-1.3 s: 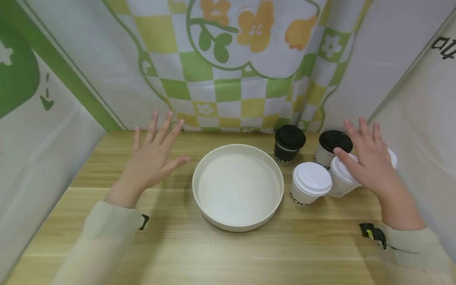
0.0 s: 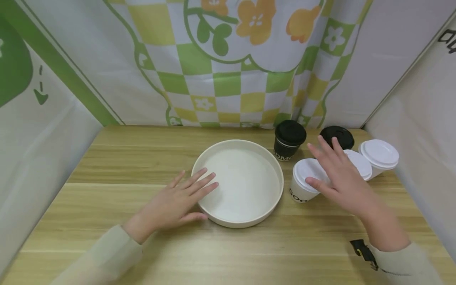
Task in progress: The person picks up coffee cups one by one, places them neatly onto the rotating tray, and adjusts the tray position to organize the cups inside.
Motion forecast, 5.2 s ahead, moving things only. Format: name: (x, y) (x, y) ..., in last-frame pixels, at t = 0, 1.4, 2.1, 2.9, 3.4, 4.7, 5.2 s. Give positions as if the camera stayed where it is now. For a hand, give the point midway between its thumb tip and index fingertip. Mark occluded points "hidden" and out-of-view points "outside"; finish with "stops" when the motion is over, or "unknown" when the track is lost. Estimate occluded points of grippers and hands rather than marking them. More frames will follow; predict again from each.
white cup with white lid: (307, 180) (307, 182) (303, 168) (276, 167) (259, 183) (245, 197) (245, 195)
right hand: (299, 161) (291, 175) (289, 163) (262, 165) (243, 180) (227, 199) (268, 172)

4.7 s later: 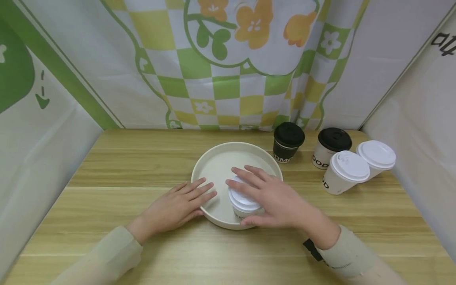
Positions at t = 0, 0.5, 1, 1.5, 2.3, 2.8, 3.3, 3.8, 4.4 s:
white cup with white lid: (245, 198) (245, 197) (245, 197) (245, 197) (241, 197) (238, 197) (238, 197) (231, 196) (228, 195)
white cup with white lid: (346, 173) (346, 173) (346, 173) (346, 173) (346, 173) (346, 173) (338, 173) (338, 173) (332, 167)
left hand: (205, 201) (201, 198) (207, 207) (207, 208) (201, 198) (202, 201) (208, 206) (200, 201) (197, 194)
right hand: (227, 200) (267, 173) (319, 150) (329, 155) (325, 163) (324, 164) (324, 165) (325, 166) (320, 161)

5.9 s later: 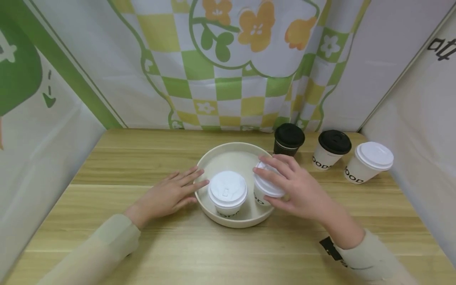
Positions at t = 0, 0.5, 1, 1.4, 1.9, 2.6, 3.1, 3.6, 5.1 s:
white cup with white lid: (269, 184) (265, 187) (264, 189) (265, 190) (267, 188) (266, 188) (264, 190) (264, 190) (259, 192)
right hand: (252, 184) (249, 187) (247, 188) (248, 189) (280, 168) (329, 153) (346, 149) (363, 144) (352, 150)

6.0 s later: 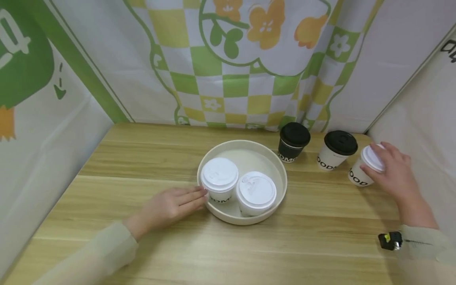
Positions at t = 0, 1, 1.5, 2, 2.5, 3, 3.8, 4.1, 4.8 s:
white cup with white lid: (220, 180) (218, 174) (217, 172) (217, 171) (216, 169) stops
white cup with white lid: (256, 193) (248, 194) (244, 193) (242, 194) (238, 194) stops
white cup with white lid: (368, 165) (363, 151) (336, 151) (296, 164) (280, 176) (275, 181) stops
left hand: (198, 202) (205, 201) (202, 197) (200, 195) (198, 194) (198, 192) (197, 193) (197, 191) (203, 198)
right hand: (357, 152) (349, 142) (321, 146) (280, 162) (263, 173) (257, 179) (255, 182) (253, 183) (301, 153)

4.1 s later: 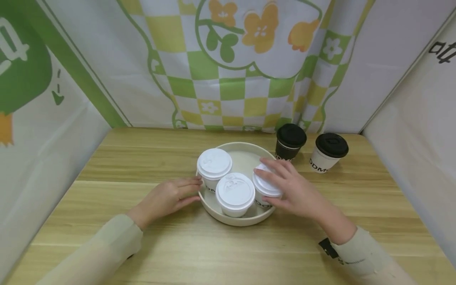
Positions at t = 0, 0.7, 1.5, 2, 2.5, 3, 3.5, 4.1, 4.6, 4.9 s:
white cup with white lid: (214, 169) (214, 169) (215, 166) (215, 165) (215, 162) (216, 161) (216, 160) stops
white cup with white lid: (235, 195) (235, 194) (231, 193) (231, 193) (227, 192) (225, 191) (224, 191) stops
white cup with white lid: (269, 184) (270, 184) (268, 186) (268, 185) (266, 188) (265, 189) (264, 190) (263, 190) stops
left hand: (195, 193) (201, 200) (200, 198) (202, 202) (199, 198) (199, 199) (199, 199) (199, 199) (197, 199) (200, 207)
right hand: (251, 184) (296, 153) (317, 146) (326, 141) (323, 141) (317, 142) (312, 144) (314, 145) (316, 146) (312, 146)

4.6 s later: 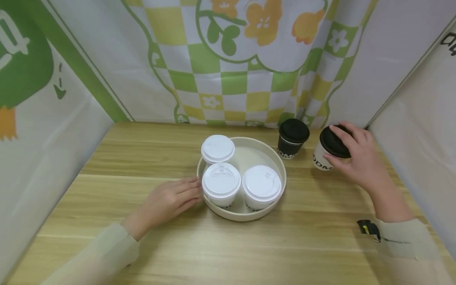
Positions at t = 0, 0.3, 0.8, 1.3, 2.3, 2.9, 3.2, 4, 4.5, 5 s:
white cup with white lid: (218, 153) (218, 153) (219, 151) (224, 147) (224, 145) (230, 144) stops
white cup with white lid: (222, 184) (222, 185) (218, 182) (213, 176) (213, 173) (211, 167) stops
white cup with white lid: (261, 187) (261, 187) (257, 189) (247, 190) (245, 190) (236, 190) (232, 189) stops
white cup with black lid: (332, 147) (328, 147) (316, 153) (304, 159) (284, 161) (272, 173) (268, 179) stops
left hand: (197, 194) (201, 203) (198, 197) (194, 191) (204, 203) (199, 195) stops
right hand: (319, 142) (315, 142) (304, 148) (290, 155) (271, 158) (258, 172) (254, 178) (252, 182) (253, 182) (261, 172)

